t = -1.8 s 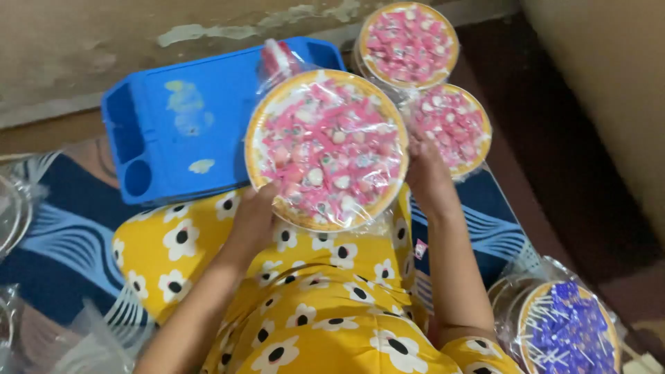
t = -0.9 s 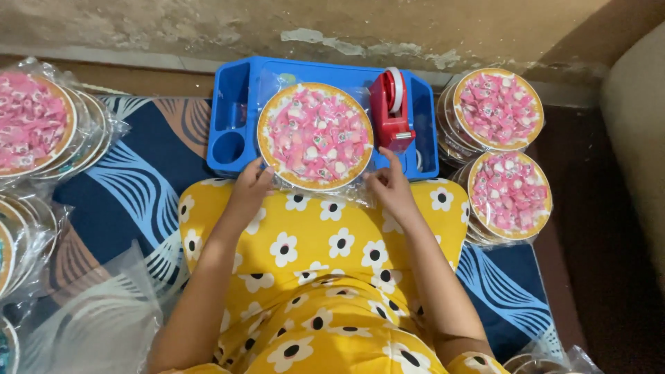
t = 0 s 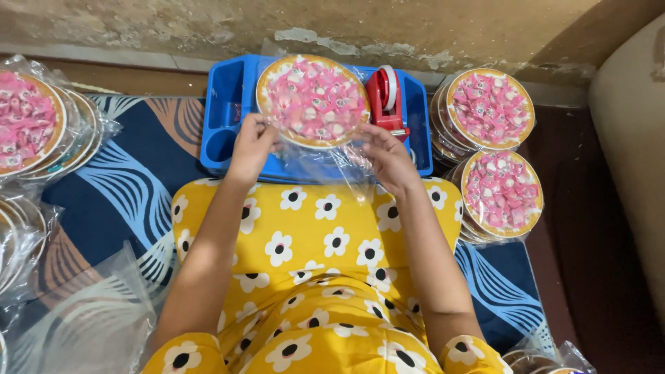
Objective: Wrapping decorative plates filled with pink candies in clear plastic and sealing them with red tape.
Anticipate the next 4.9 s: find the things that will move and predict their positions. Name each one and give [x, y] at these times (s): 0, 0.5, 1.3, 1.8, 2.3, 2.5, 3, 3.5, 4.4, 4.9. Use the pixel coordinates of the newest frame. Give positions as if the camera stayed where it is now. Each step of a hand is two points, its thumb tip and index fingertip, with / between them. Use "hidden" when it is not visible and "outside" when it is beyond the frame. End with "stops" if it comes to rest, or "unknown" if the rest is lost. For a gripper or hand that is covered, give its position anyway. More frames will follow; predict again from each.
plate of pink candies in clear plastic bag: [313, 102] [313, 111] [314, 118] [313, 120] stops
left hand: [277, 125]/[271, 121] [263, 169]/[253, 150] [260, 188]/[272, 174] [258, 210]/[271, 199] [266, 214]/[275, 203] [267, 228]/[276, 216] [273, 242]/[283, 228] [275, 243]/[283, 232] [261, 220]/[268, 204] [271, 207]/[278, 190]
right hand: [362, 147]/[362, 123] [357, 182]/[359, 164] [361, 220]/[354, 205] [362, 231]/[353, 216] [384, 176]/[382, 168] [379, 155]/[412, 126] [376, 126]/[408, 100] [309, 168]/[307, 143] [378, 171]/[381, 162] [355, 212]/[351, 194]

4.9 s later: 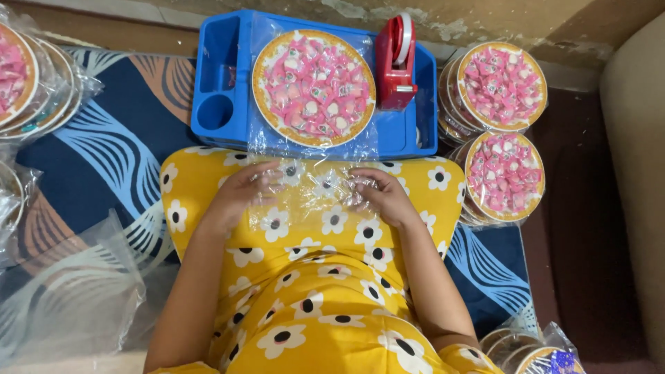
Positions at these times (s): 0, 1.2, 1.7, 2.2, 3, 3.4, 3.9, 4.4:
plate of pink candies in clear plastic bag: [314, 89] [315, 94] [317, 98] [322, 122] [307, 108] [303, 120] stops
left hand: [268, 178]/[275, 160] [233, 198]/[218, 161] [274, 149]/[277, 134] [269, 106]/[269, 106] [268, 46]/[262, 44] [270, 49]/[261, 53] [248, 39]/[246, 35] [247, 57]/[242, 48]
right hand: [356, 187]/[353, 168] [407, 180]/[408, 174] [360, 158]/[358, 132] [381, 118]/[376, 117] [341, 49]/[350, 38] [343, 57]/[347, 56] [293, 38]/[289, 32] outside

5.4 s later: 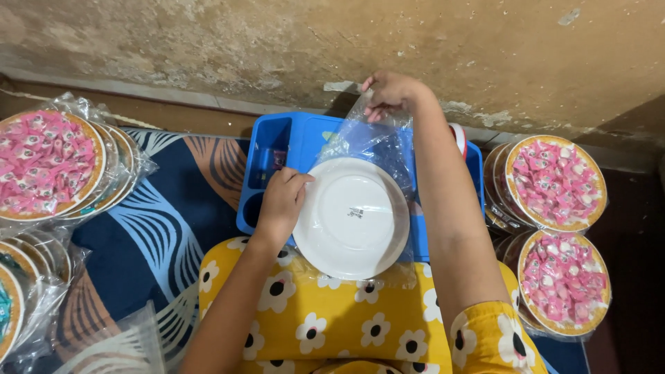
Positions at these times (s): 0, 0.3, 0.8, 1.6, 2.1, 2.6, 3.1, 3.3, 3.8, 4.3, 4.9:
left hand: [302, 185]/[313, 178] [303, 187]/[313, 179] [298, 191]/[308, 193] [365, 157]/[372, 153] [376, 143]/[377, 145] [360, 133]/[365, 132] [364, 127]/[356, 118] [351, 120]/[342, 109] [366, 93]/[343, 99] [348, 81]/[335, 94] [344, 99]/[340, 94]
right hand: [367, 105]/[361, 93] [377, 98]/[364, 89] [369, 77]/[367, 67] [395, 152]/[400, 140] [391, 161]/[400, 144] [379, 171]/[380, 164] [380, 163]/[371, 155] [378, 162]/[370, 154] [366, 168]/[360, 160] [365, 169]/[358, 161] [364, 172]/[357, 166]

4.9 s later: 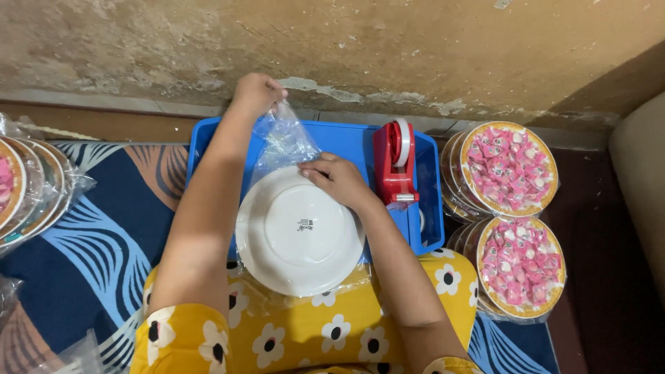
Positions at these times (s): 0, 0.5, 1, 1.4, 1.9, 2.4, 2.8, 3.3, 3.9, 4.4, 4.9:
left hand: [285, 95]/[281, 90] [288, 101]/[275, 106] [285, 95]/[276, 99] [280, 98]/[270, 86] [279, 140]/[266, 119] [282, 133]/[269, 114] [285, 130]/[279, 120] [277, 141]/[268, 117] [276, 131]/[266, 122] [282, 117]/[283, 111] [289, 122]/[277, 110]
right hand: [305, 172]/[298, 166] [305, 172]/[299, 166] [306, 171]/[299, 166] [305, 172]/[298, 167] [311, 163]/[307, 158] [306, 123]/[319, 114] [310, 122]/[317, 112] [299, 129]/[300, 117] [302, 127]/[303, 117] stops

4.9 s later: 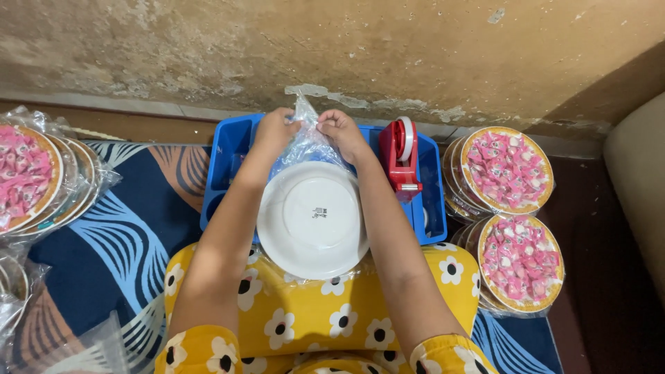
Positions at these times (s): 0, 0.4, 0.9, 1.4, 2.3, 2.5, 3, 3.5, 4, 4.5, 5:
left hand: [304, 124]/[293, 114] [307, 128]/[297, 116] [303, 129]/[306, 117] [297, 134]/[305, 133] [306, 141]/[302, 136] [301, 138]/[301, 134] [297, 140]/[311, 136] [298, 141]/[315, 139] [299, 140]/[303, 124] [298, 142]/[300, 139] [303, 149]/[299, 150]
right hand: [319, 128]/[320, 119] [317, 129]/[316, 118] [322, 129]/[320, 120] [324, 121]/[320, 113] [317, 137]/[317, 128] [319, 136]/[319, 124] [331, 117]/[315, 124] [317, 143]/[317, 137] [316, 143]/[319, 137] [327, 143]/[324, 139] [327, 146]/[327, 153]

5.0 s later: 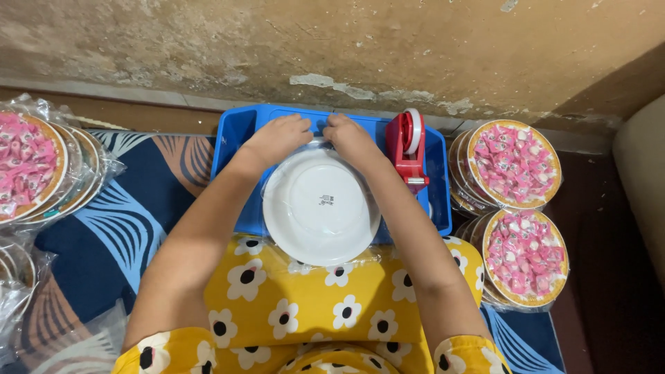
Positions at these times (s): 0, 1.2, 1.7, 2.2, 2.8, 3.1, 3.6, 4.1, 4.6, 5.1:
plate of pink candies in clear plastic bag: [321, 206] [322, 207] [322, 204] [323, 210] [321, 174] [325, 173] [330, 204] [336, 218] [339, 230] [339, 231]
left hand: [304, 141]/[301, 142] [302, 143]/[304, 139] [310, 146]/[310, 147] [313, 147]/[308, 149] [313, 105]/[311, 100] [317, 104]/[317, 108] [343, 154]/[343, 150] [347, 166]/[361, 153] [370, 201]/[377, 162] [373, 188]/[380, 178]
right hand: [329, 137]/[329, 145] [326, 145]/[323, 140] [329, 150]/[327, 151] [326, 153]/[325, 146] [333, 109]/[334, 107] [355, 105]/[349, 102] [371, 165]/[381, 146] [382, 175]/[383, 162] [387, 189]/[383, 193] [391, 197]/[396, 180]

